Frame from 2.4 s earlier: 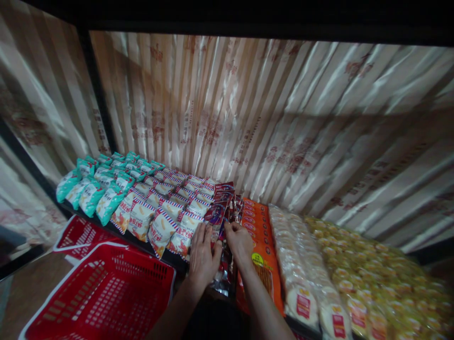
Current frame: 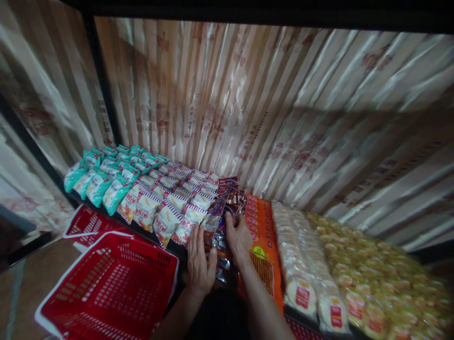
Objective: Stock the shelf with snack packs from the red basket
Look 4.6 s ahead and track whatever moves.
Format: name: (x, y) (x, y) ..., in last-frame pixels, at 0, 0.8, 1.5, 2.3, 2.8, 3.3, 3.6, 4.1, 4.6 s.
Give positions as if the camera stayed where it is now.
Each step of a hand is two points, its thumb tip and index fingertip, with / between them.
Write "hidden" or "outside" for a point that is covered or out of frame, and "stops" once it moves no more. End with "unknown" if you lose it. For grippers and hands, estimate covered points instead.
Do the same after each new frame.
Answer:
left hand: (210, 248)/(203, 228) (215, 288)/(218, 268) (229, 331)/(232, 302) outside outside outside outside (53, 326)/(71, 328) (60, 286)/(79, 283)
right hand: (230, 213)/(233, 217) (240, 242)/(239, 240) (243, 275)/(242, 268) outside/(191, 333) outside (77, 323)/(84, 311) (67, 299)/(71, 291) (84, 303)/(84, 302) (82, 275)/(82, 278)

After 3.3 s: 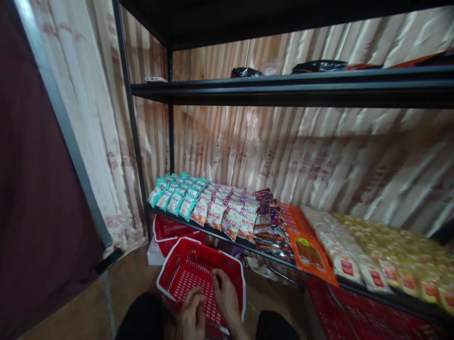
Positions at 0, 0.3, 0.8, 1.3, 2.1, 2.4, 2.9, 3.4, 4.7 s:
left hand: (198, 302)/(206, 296) (189, 288)/(200, 286) (194, 281)/(203, 282) (185, 261)/(195, 260) (187, 203)/(191, 192) (190, 204)/(192, 193) (191, 204)/(193, 194) (191, 184)/(193, 181) (194, 181)/(196, 180)
right hand: (214, 273)/(210, 271) (203, 261)/(199, 259) (205, 269)/(202, 271) (198, 252)/(195, 257) (191, 189)/(194, 185) (191, 188)/(193, 186) (192, 186)/(194, 183) (194, 184)/(198, 183) (197, 181)/(198, 181)

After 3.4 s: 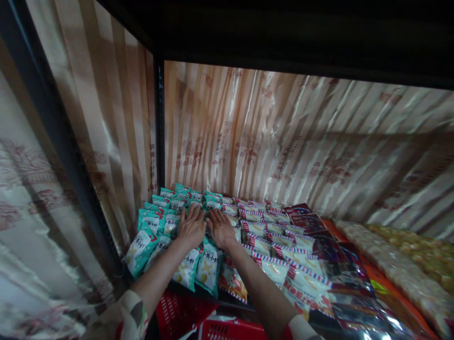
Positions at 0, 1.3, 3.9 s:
left hand: (205, 222)/(204, 211) (205, 211)/(204, 204) unknown
right hand: (207, 219)/(209, 212) (208, 209)/(207, 205) outside/(373, 235)

